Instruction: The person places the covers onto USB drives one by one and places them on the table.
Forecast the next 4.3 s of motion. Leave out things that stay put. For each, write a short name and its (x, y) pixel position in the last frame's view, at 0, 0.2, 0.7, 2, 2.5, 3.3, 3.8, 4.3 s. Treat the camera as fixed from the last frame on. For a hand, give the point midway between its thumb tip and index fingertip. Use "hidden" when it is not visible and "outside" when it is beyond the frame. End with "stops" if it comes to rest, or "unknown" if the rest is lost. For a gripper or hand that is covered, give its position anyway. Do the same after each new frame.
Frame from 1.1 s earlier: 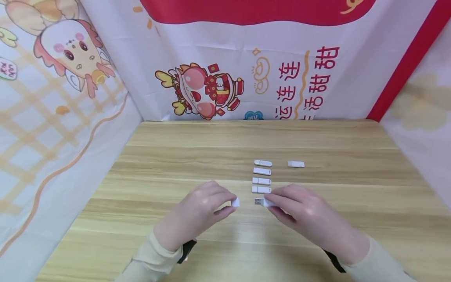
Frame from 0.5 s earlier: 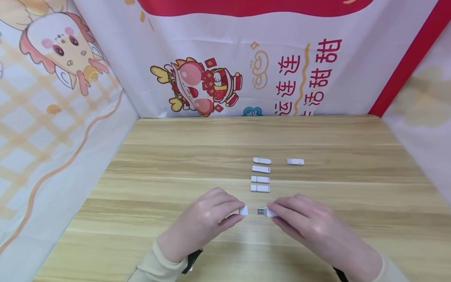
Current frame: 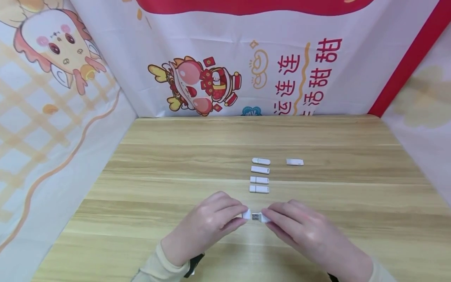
small white USB cap: (247, 215) (247, 214) (249, 214) (250, 213) (250, 211) (252, 210) (255, 209) (256, 207)
white USB flash drive: (264, 217) (262, 217) (262, 215) (259, 212) (259, 211) (260, 210) (263, 209) (264, 207)
left hand: (245, 218) (246, 217) (247, 216) (249, 212) (249, 212) (249, 210) (253, 208) (256, 207)
right hand: (262, 218) (260, 218) (260, 215) (258, 212) (257, 212) (257, 212) (259, 208) (260, 206)

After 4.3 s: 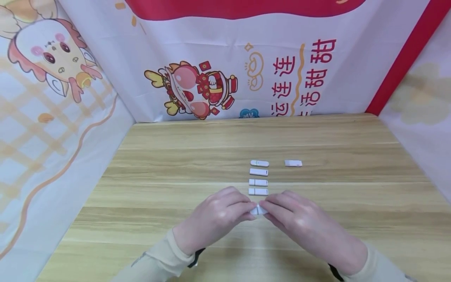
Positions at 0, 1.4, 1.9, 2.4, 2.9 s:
small white USB cap: (254, 210) (284, 180) (287, 174) stops
white USB flash drive: (262, 210) (289, 180) (293, 174) stops
left hand: (254, 210) (281, 182) (283, 175) (282, 173) (281, 171)
right hand: (258, 210) (286, 182) (288, 173) stops

